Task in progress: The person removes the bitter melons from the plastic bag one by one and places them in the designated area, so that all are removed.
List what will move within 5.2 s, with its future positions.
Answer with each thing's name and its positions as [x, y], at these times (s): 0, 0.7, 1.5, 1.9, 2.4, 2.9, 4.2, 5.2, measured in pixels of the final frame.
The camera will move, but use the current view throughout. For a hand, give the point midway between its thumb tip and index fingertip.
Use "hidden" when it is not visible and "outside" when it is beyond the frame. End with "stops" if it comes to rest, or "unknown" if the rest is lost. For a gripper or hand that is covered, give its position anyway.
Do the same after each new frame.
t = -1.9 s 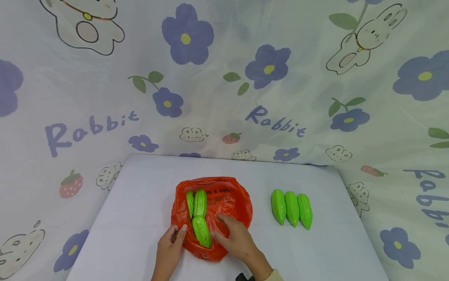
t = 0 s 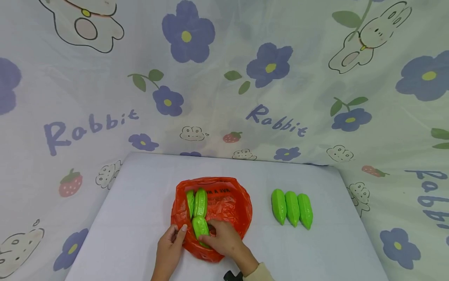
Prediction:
green bitter melon: [201, 232] [201, 232] [202, 231] [204, 230] [205, 228] [208, 226] [223, 221] [236, 222]
right hand: [192, 233] [192, 235] [193, 234] [194, 233] [197, 228] [200, 224] [215, 217] [229, 219]

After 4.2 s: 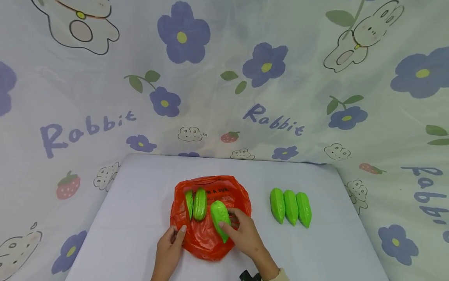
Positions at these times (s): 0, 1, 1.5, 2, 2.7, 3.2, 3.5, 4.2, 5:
green bitter melon: [221, 221] [235, 221] [239, 222] [245, 224] [262, 229] [269, 231] [275, 232] [295, 242] [305, 245]
right hand: [213, 217] [227, 219] [232, 219] [238, 221] [256, 226] [263, 228] [270, 229] [291, 239] [301, 243]

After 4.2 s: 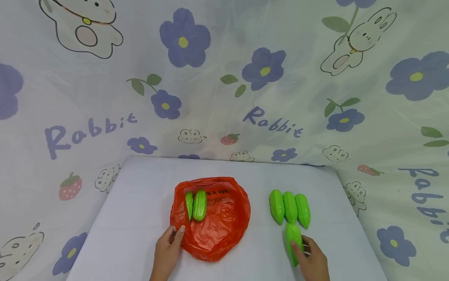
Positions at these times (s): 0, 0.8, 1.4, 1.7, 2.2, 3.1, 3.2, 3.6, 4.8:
green bitter melon: [294, 243] [304, 246] [307, 244] stops
right hand: [290, 240] [300, 244] [303, 242] [303, 242] [305, 243] [306, 241] [306, 240] [310, 236] [263, 218]

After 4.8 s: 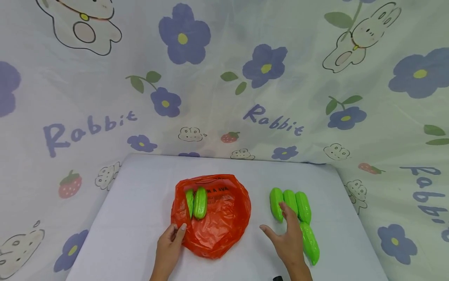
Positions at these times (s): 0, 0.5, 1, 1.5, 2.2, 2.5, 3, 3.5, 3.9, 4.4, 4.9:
right hand: [264, 216] [235, 217] [216, 213] [207, 210] [196, 209] [192, 209] [192, 214] [195, 213] [196, 211] [197, 212] [200, 210]

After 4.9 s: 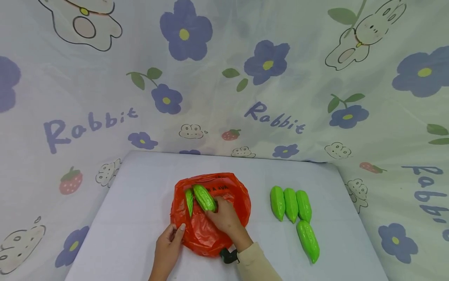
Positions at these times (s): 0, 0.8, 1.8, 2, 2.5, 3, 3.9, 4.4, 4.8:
green bitter melon: [204, 198] [207, 197] [218, 203] [222, 205] [237, 211] [258, 214] [280, 228] [288, 234] [291, 235]
right hand: [201, 208] [204, 206] [217, 211] [222, 214] [237, 221] [256, 226] [276, 240] [285, 247] [288, 249]

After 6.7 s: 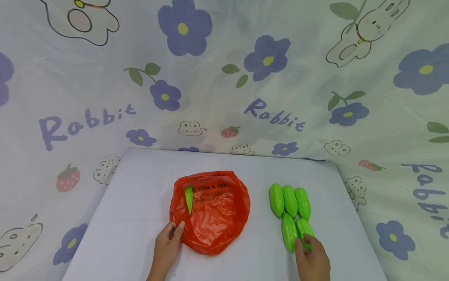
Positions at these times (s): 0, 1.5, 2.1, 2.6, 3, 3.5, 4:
right hand: [295, 240] [218, 207] [193, 206] [181, 204] [176, 205] [177, 203] [179, 202]

